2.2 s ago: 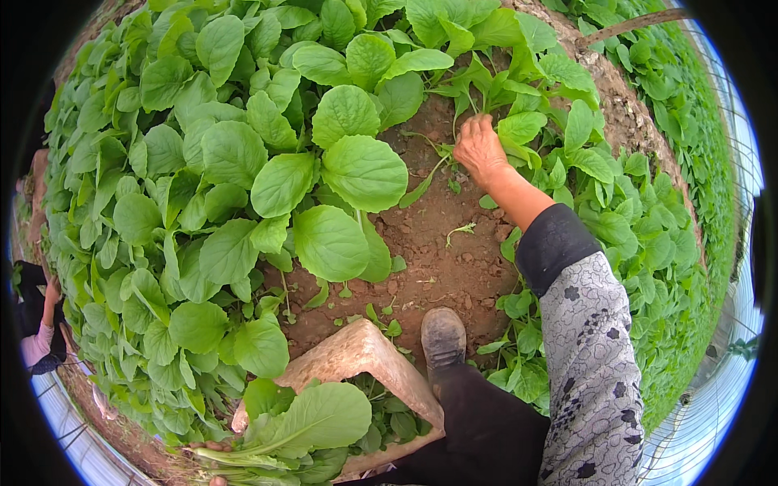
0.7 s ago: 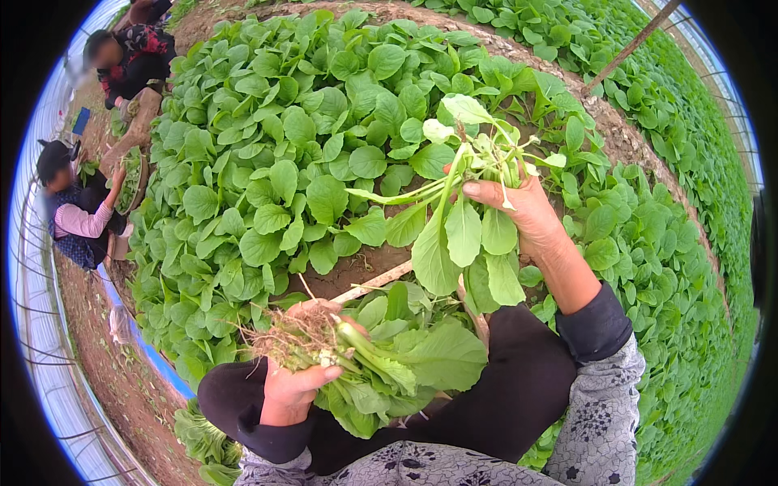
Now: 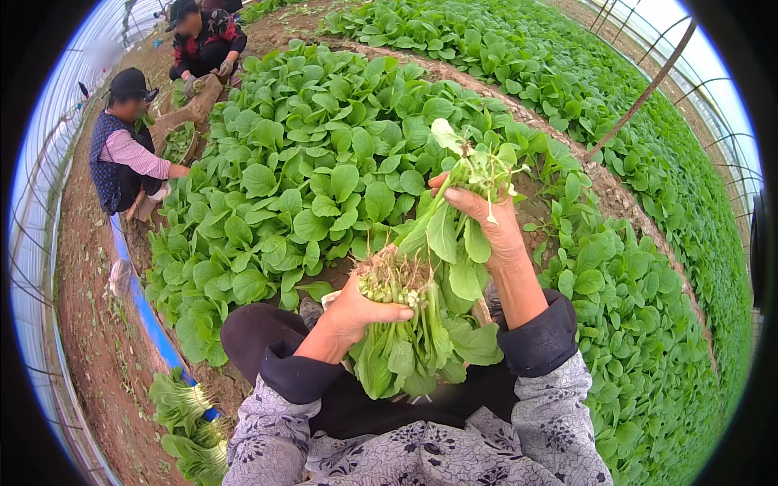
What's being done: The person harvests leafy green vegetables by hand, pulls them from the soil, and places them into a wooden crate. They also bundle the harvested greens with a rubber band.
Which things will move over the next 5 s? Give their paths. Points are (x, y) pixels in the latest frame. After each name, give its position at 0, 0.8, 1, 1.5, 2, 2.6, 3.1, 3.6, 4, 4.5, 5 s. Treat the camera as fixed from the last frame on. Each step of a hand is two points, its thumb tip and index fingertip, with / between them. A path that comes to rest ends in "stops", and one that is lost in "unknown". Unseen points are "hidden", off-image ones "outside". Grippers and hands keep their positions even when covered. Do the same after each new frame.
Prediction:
large bunch of leafy greens: (401, 318) (387, 313) (380, 314) (376, 313) (371, 316) (364, 315) (356, 311) (356, 310) (358, 313) (364, 321) (357, 324)
handful of leafy seedlings: (462, 207) (441, 227) (423, 235) (414, 236) (412, 243) (402, 241) (390, 233) (390, 235) (395, 239) (380, 229) (421, 235)
left hand: (415, 316)/(405, 242) (405, 312)/(409, 271) (396, 312)/(399, 271) (392, 308)/(388, 278) (385, 309)/(379, 285) (385, 310)/(380, 283) (376, 305)/(369, 272) (370, 304)/(363, 278) (374, 307)/(366, 279) (377, 305)/(370, 267) (357, 313)/(347, 242)
right hand: (448, 195)/(446, 173) (473, 144)/(454, 123) (537, 134)/(512, 125) (442, 214)/(445, 200) (437, 201)/(445, 197) (434, 228)/(431, 211) (469, 207)/(469, 170) (472, 212)/(454, 167) (449, 198)/(448, 190) (420, 245)/(415, 191) (410, 220)/(403, 214)

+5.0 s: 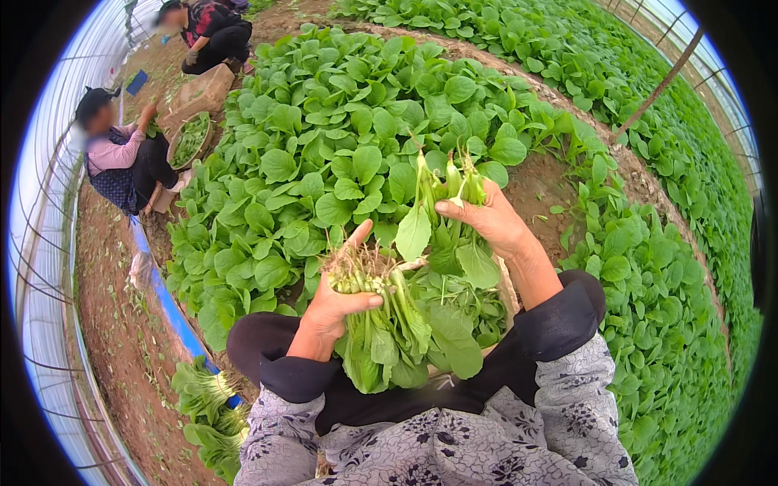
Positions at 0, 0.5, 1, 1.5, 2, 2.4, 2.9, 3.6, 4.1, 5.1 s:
large bunch of leafy greens: (383, 313) (389, 301) (378, 256) (352, 276) (270, 327) (283, 345) (335, 330) (343, 339) (326, 338) (324, 355)
handful of leafy seedlings: (450, 219) (451, 238) (441, 235) hidden hidden hidden hidden hidden hidden hidden
left hand: (383, 302)/(371, 227) (380, 284)/(385, 234) (385, 230)/(368, 195) (311, 291)/(271, 206) (239, 330)/(216, 293) (269, 338)/(244, 291) (317, 322)/(296, 262) (298, 330)/(271, 288) outside/(312, 478) (344, 472)/(322, 466)
right hand: (438, 204)/(430, 197) (424, 238)/(412, 225) (432, 234)/(442, 211) (352, 224)/(341, 183) (269, 299)/(237, 279) (284, 324)/(253, 232) (344, 340)/(320, 309) (314, 320)/(310, 287) (276, 326)/(277, 297) (259, 353)/(264, 295)

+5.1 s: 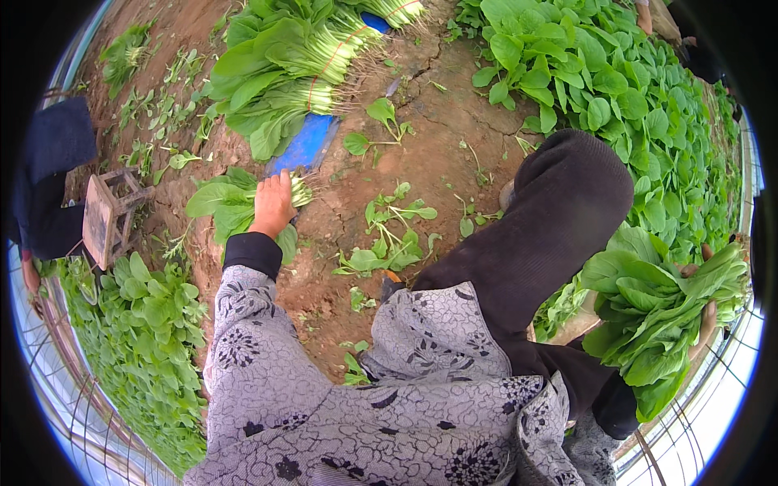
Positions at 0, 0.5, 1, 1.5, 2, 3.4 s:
large bunch of leafy greens: (666, 310) (677, 276) (727, 276) (714, 217) (656, 173) (671, 236)
small bunch of leafy greens: (249, 204) (332, 174) (750, 279) hidden hidden hidden
left hand: (287, 204)/(285, 173) (346, 143)/(316, 86) unknown
right hand: (711, 300)/(700, 248) (685, 275)/(693, 247) (724, 265)/(751, 242) (679, 194)/(733, 177) (623, 162)/(676, 148) (666, 273)/(678, 268)

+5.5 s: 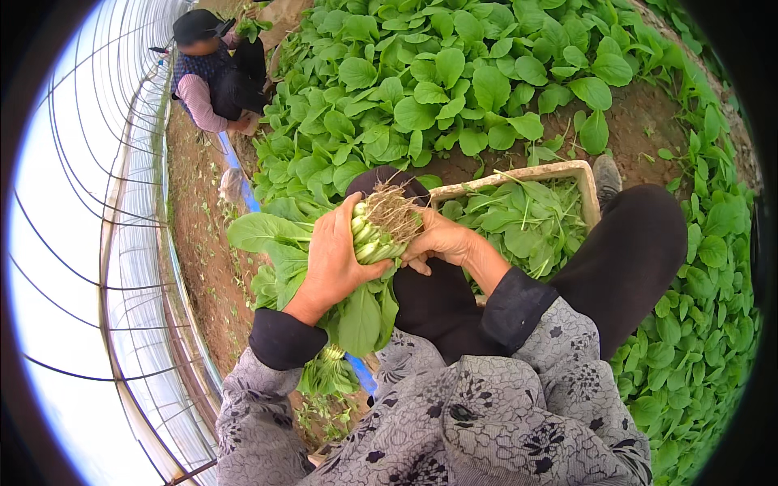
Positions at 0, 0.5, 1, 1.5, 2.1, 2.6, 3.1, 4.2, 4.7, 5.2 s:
large bunch of leafy greens: (334, 249) (360, 251) (343, 224) (348, 245) (314, 333) (304, 334) (278, 287) (326, 265) (397, 204) (374, 212)
plastic bag of red rubber bands: hidden hidden outside outside outside outside outside outside outside (461, 481)
left hand: (385, 262)/(357, 191) (372, 248)/(355, 181) (360, 220)/(344, 157) (356, 238)/(340, 178) (326, 345)/(287, 300) (328, 349)/(276, 311) (273, 292)/(259, 257) (335, 274)/(328, 213) (407, 214)/(425, 142) (399, 207)/(426, 147)
right hand: (408, 257)/(381, 220) (404, 238)/(391, 200) (517, 442)/(517, 442) (502, 423)/(498, 424) (682, 321)/(679, 304) (484, 355)/(484, 337) (461, 382)/(465, 365) (526, 447)/(532, 443) (458, 480)/(463, 485) (467, 457)/(469, 463)

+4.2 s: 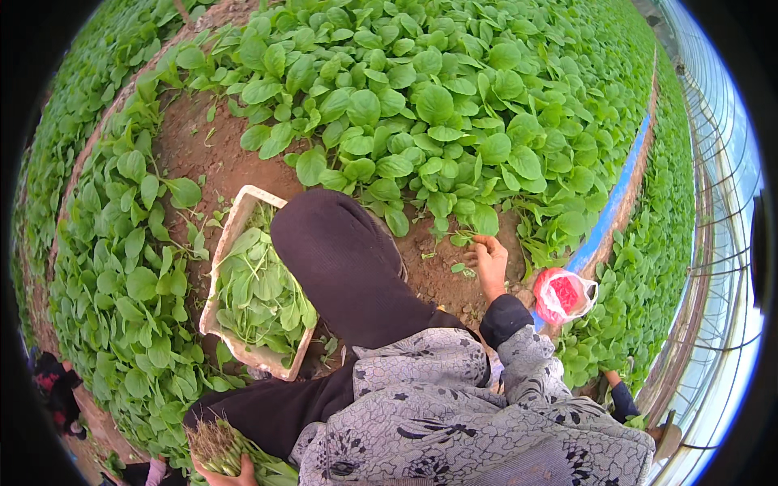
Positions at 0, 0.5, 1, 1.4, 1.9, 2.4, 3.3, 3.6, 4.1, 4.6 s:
large bunch of leafy greens: (237, 459) (192, 394) (196, 412) (197, 417) (203, 421) (221, 448) outside outside (257, 476) (252, 474)
plastic bag of red rubber bands: (563, 295) (564, 287) (562, 293) (534, 280) (465, 267) (460, 270) hidden hidden hidden hidden
red rubber band: hidden hidden hidden hidden hidden hidden hidden hidden (164, 320) (211, 428)
left hand: (245, 455)/(194, 445) (195, 389)/(147, 363) (191, 394)/(148, 364) (193, 402)/(147, 375) (204, 408)/(153, 385) (217, 436)/(164, 423) (277, 459)/(228, 460) (277, 458)/(230, 461) (267, 452)/(219, 455) (267, 445)/(208, 444)
right hand: (483, 246)/(479, 238) (556, 301)/(564, 292) (533, 293)/(543, 289) (496, 281)/(498, 277) (460, 281)/(463, 276) (465, 269)/(466, 268) (437, 205)/(437, 202) (428, 182)/(428, 175) (175, 316)/(168, 322) (208, 424)/(204, 422)

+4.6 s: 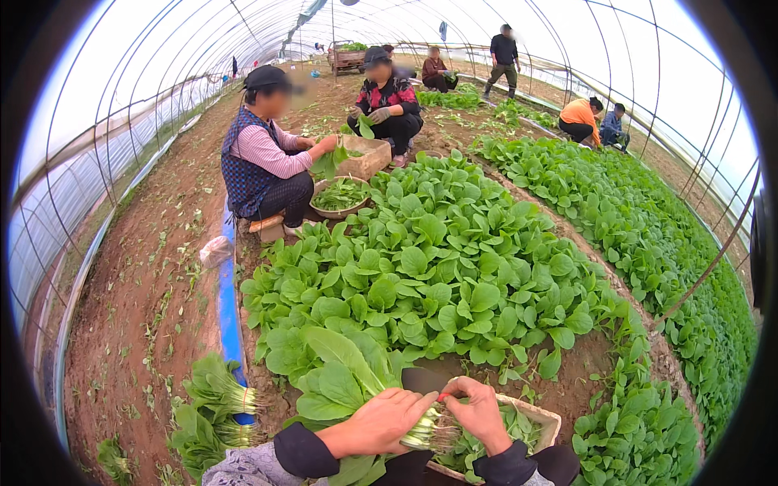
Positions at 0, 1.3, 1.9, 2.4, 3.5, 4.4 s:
large bunch of leafy greens: (371, 407) (383, 389) (412, 393) (403, 389) (390, 382) (371, 385)
red rubber band: (440, 397) (441, 379) (427, 423) (423, 406) (397, 432) (409, 340)
left hand: (406, 443)/(435, 393) (413, 428)/(438, 386) (424, 412)/(447, 370) (425, 419)/(440, 355) (418, 404)/(426, 354) (405, 401)/(400, 353)
right hand: (447, 398)/(448, 393) (453, 369)/(450, 362) (433, 433)/(441, 421) (439, 419)/(441, 397) (386, 479)/(391, 453) (431, 352)/(427, 347)

